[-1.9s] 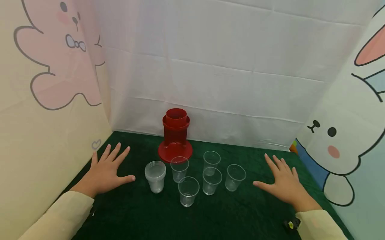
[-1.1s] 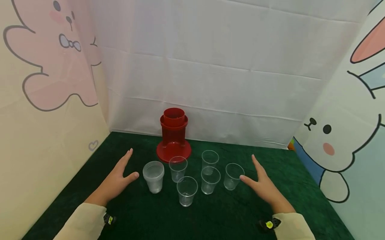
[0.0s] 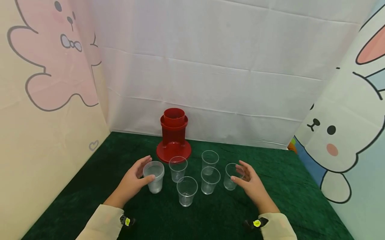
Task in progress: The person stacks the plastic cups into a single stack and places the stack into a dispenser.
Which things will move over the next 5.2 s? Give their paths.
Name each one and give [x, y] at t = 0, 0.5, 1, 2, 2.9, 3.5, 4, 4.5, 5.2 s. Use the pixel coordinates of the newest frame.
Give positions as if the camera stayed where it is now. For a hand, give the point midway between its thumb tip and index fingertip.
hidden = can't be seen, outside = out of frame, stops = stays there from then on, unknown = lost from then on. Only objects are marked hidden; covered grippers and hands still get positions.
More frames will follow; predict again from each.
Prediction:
clear plastic cup: [233, 176] [233, 176] [233, 176] [233, 175] [236, 162] [215, 151] [195, 154] [174, 155] [156, 158]
right hand: [234, 168] [234, 169] [234, 169] [235, 168] [237, 154] [217, 143] [195, 145] [173, 146] [155, 149]

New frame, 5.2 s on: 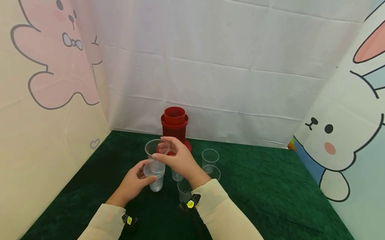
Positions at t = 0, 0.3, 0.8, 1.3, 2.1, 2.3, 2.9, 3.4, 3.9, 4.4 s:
clear plastic cup: [157, 155] [156, 156] [155, 161] [155, 164] [155, 170] stops
right hand: [156, 146] [155, 147] [153, 152] [154, 155] [154, 159] [155, 159] [163, 158] [184, 158] [209, 159] [219, 163]

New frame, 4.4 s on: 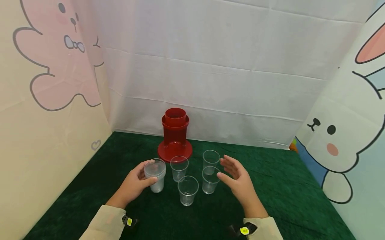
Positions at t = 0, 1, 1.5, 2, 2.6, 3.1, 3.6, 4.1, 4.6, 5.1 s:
clear plastic cup: [211, 179] [211, 179] [210, 179] [211, 177] [212, 170] [208, 163] [199, 159] [186, 152] [170, 148] [161, 150]
right hand: [220, 164] [213, 171] [210, 172] [210, 171] [212, 165] [209, 158] [200, 152] [185, 144] [168, 140] [159, 142]

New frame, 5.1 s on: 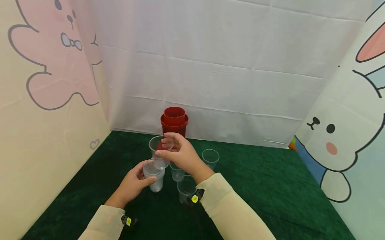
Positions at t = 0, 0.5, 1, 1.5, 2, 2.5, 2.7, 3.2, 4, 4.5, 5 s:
clear plastic cup: [161, 152] [155, 155] [154, 160] [155, 164] [155, 166] [154, 171] stops
right hand: [159, 143] [153, 146] [152, 151] [151, 156] [152, 157] [154, 159] [156, 159] [164, 158] [189, 159] [205, 154] [211, 150]

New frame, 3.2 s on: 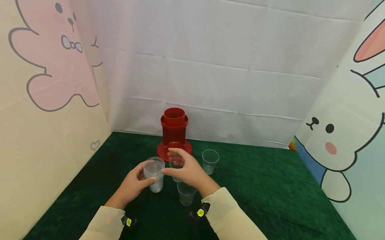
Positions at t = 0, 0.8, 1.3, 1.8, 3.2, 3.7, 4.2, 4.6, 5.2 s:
clear plastic cup: [209, 161] [209, 161] [209, 161] [209, 161] [210, 162] [209, 162] [210, 160] [207, 156] [202, 154]
right hand: [164, 159] [189, 159] [205, 154] [210, 150] [208, 154] [208, 155] [208, 153] [206, 149] [200, 145]

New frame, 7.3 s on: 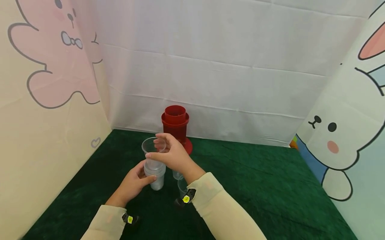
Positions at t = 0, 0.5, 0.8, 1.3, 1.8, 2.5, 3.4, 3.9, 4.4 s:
clear plastic cup: [154, 154] [156, 158] [158, 160] [155, 167] stops
right hand: [151, 144] [152, 149] [154, 152] [153, 156] [158, 157] [173, 157] [189, 167] [187, 175] [185, 180]

